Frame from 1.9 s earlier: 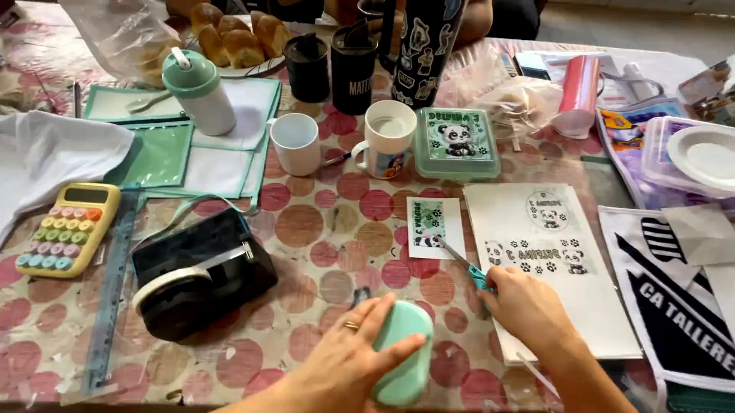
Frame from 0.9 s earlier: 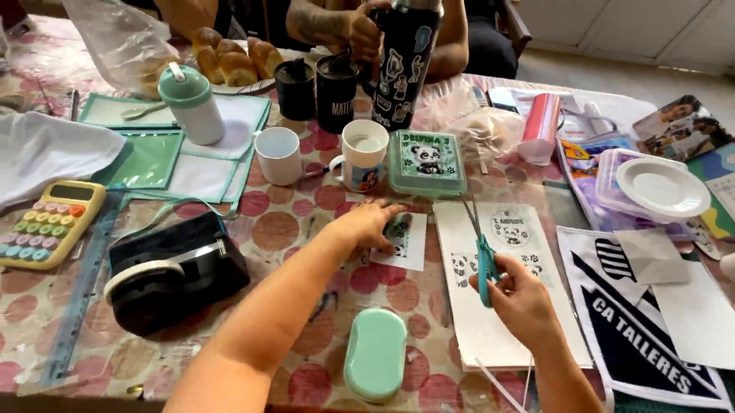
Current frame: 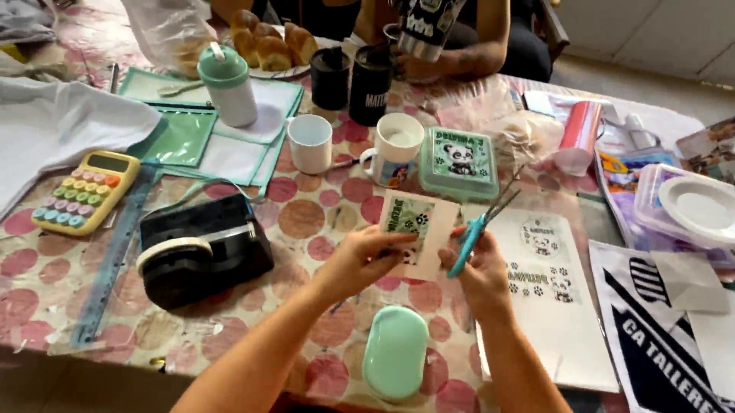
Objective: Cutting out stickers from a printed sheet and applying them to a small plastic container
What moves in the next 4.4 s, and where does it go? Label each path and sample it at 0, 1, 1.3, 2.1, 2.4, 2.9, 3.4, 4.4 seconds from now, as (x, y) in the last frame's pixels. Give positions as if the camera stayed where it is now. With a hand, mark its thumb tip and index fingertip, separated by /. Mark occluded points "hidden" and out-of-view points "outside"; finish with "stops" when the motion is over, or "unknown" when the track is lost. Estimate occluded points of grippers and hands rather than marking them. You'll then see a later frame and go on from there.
turquoise-handled scissors: (481, 220) (418, 276) (418, 277) (421, 278) (421, 278) (424, 279) (426, 282) (427, 286)
green panda sticker paper: (416, 235) (372, 210) (372, 212) (369, 211) (370, 211) (377, 217) (378, 218) (386, 224)
left hand: (399, 257)/(411, 234) (385, 243)/(377, 207) (385, 247)/(378, 211) (383, 248)/(375, 210) (382, 247)/(375, 209) (387, 254)/(383, 217) (388, 255)/(383, 218) (395, 267)/(390, 220)
right hand: (439, 248)/(455, 231) (414, 310)/(407, 315) (416, 313)/(408, 317) (412, 312)/(411, 321) (407, 314)/(413, 324) (409, 315)/(413, 322) (409, 312)/(417, 322) (414, 315)/(412, 318)

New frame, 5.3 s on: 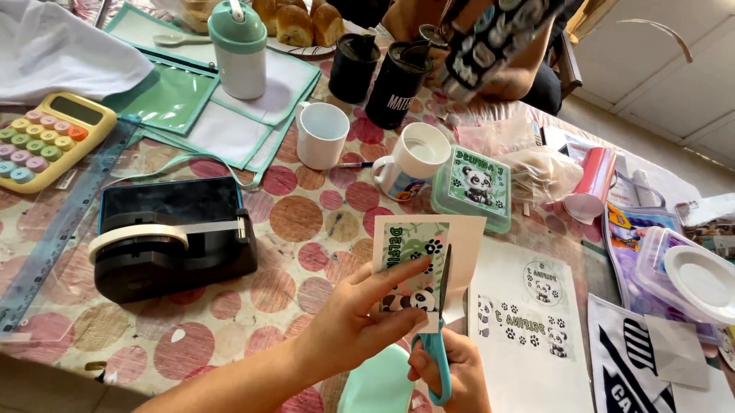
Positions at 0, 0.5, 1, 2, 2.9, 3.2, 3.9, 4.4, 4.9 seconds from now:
turquoise-handled scissors: (439, 326) (442, 324) (446, 322) (453, 315) (454, 318) (455, 317) (461, 313) (459, 306) (555, 309)
green panda sticker paper: (417, 268) (422, 274) (424, 281) (429, 291) (430, 295) (430, 294) (434, 300) (431, 298) (433, 330)
left hand: (417, 317)/(423, 263) (419, 322)/(428, 268) (423, 328)/(432, 272) (429, 337)/(442, 282) (431, 342)/(443, 286) (432, 342)/(444, 285) (435, 349)/(448, 294) (433, 343)/(446, 287) (410, 372)/(450, 352)
right hand: (414, 351)/(416, 361) (417, 346)/(418, 358) (418, 346)/(420, 356) (426, 354)/(419, 355) (423, 342)/(420, 353) (422, 342)/(423, 354) (424, 342)/(417, 329) (421, 340)/(420, 320) (479, 318)/(498, 283)

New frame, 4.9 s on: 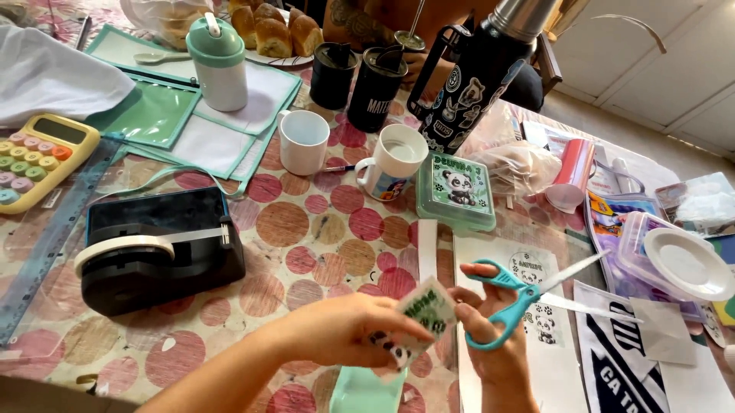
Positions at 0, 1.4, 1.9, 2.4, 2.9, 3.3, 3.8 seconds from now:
turquoise-handled scissors: (531, 294) (415, 310) (416, 311) (418, 309) stops
green panda sticker paper: (415, 321) (365, 266) stops
left hand: (395, 363)/(432, 341) (385, 278)/(392, 287) (388, 280)/(401, 286) (386, 279)/(399, 283) (386, 277)/(399, 281) (386, 276)/(398, 281) (389, 279)/(388, 289)
right hand: (461, 308)/(477, 273) (399, 350)/(392, 351) (400, 351)/(394, 353) (399, 348)/(393, 351) (396, 344)/(395, 353) stops

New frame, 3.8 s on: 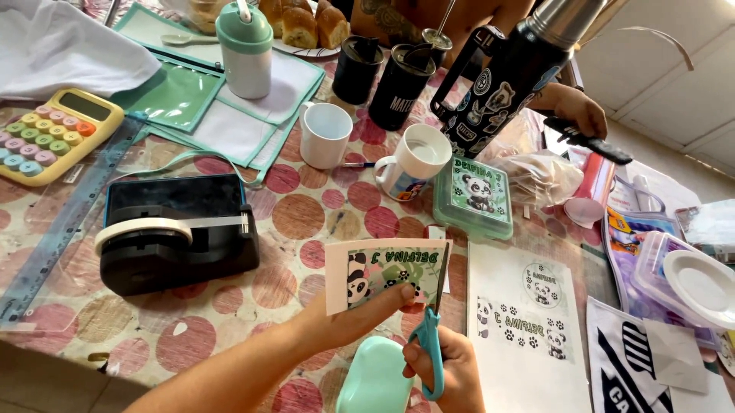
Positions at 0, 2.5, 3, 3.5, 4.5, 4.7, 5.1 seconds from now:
turquoise-handled scissors: (434, 314) hidden (497, 265) (435, 295) (431, 311) stops
green panda sticker paper: (388, 275) outside (298, 221) (405, 196) (406, 235) stops
left hand: (411, 287)/(409, 297) (66, 30)/(115, 41) (320, 260)/(325, 248) (409, 240)/(410, 187) (403, 273)/(413, 220) stops

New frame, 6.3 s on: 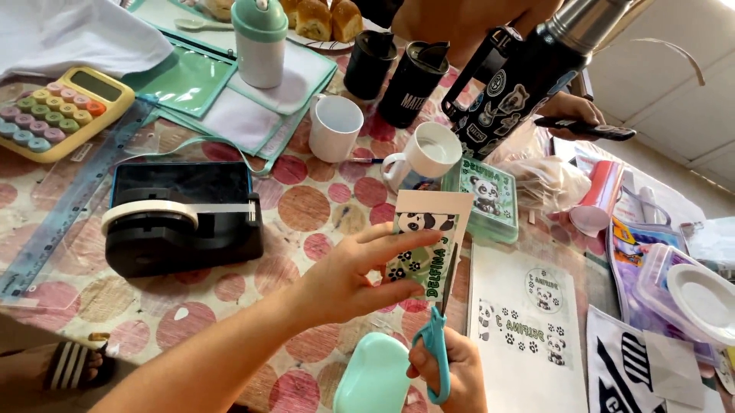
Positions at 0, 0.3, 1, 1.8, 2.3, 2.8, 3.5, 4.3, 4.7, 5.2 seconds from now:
turquoise-handled scissors: (439, 314) (439, 312) (444, 317) (450, 323) (455, 324) (463, 318) (471, 314) (545, 315) (539, 315) (442, 310)
green panda sticker paper: (425, 249) (424, 248) (434, 259) (440, 271) (445, 281) (449, 288) (453, 302) (436, 310) (438, 281) (416, 249)
left hand: (416, 288)/(433, 233) (418, 287)/(435, 234) (425, 301)/(442, 246) (431, 314)/(450, 255) (433, 320)/(455, 266) (437, 326)/(460, 275) (441, 343)/(468, 288) (425, 317)/(446, 319) (427, 292)/(442, 280) (412, 271)/(427, 238)
right hand: (412, 345)/(414, 358) (412, 342)/(415, 357) (415, 338)/(418, 354) (422, 336)/(424, 351) (426, 334)/(423, 342) (430, 339)/(430, 344) (428, 335)/(433, 334) (470, 313)/(492, 284) (467, 312)/(482, 289) (420, 344)/(412, 353)

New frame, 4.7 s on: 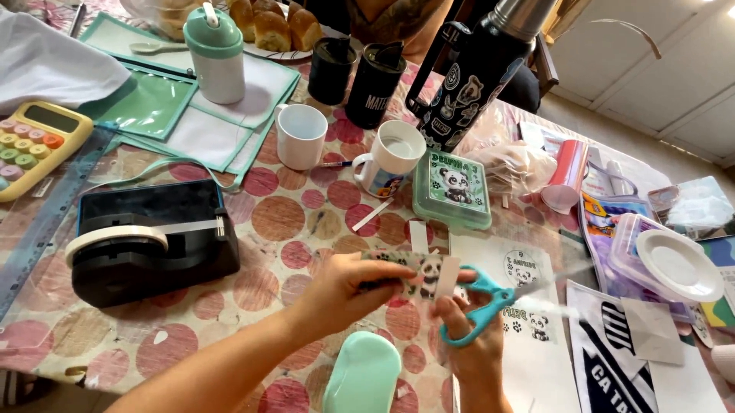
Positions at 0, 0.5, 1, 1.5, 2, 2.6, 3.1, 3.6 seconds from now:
turquoise-handled scissors: (509, 296) (418, 303) (423, 304) (423, 304) (423, 304) (424, 301) (427, 300) (430, 303)
green panda sticker paper: (409, 275) (378, 246) (381, 254) (382, 255) (382, 255) (381, 255) (386, 261) (391, 266)
left hand: (398, 287)/(410, 273) (377, 268)/(387, 235) (379, 276)/(391, 240) (379, 277)/(392, 241) (380, 278)/(393, 242) (379, 277)/(391, 239) (384, 283)/(398, 248) (388, 290)/(403, 255)
right hand: (441, 301)/(454, 278) (397, 339)/(393, 348) (403, 340)/(397, 344) (404, 341)/(398, 343) (404, 341)/(399, 343) (397, 332)/(402, 347) (400, 330)/(404, 344) (401, 322)/(405, 343)

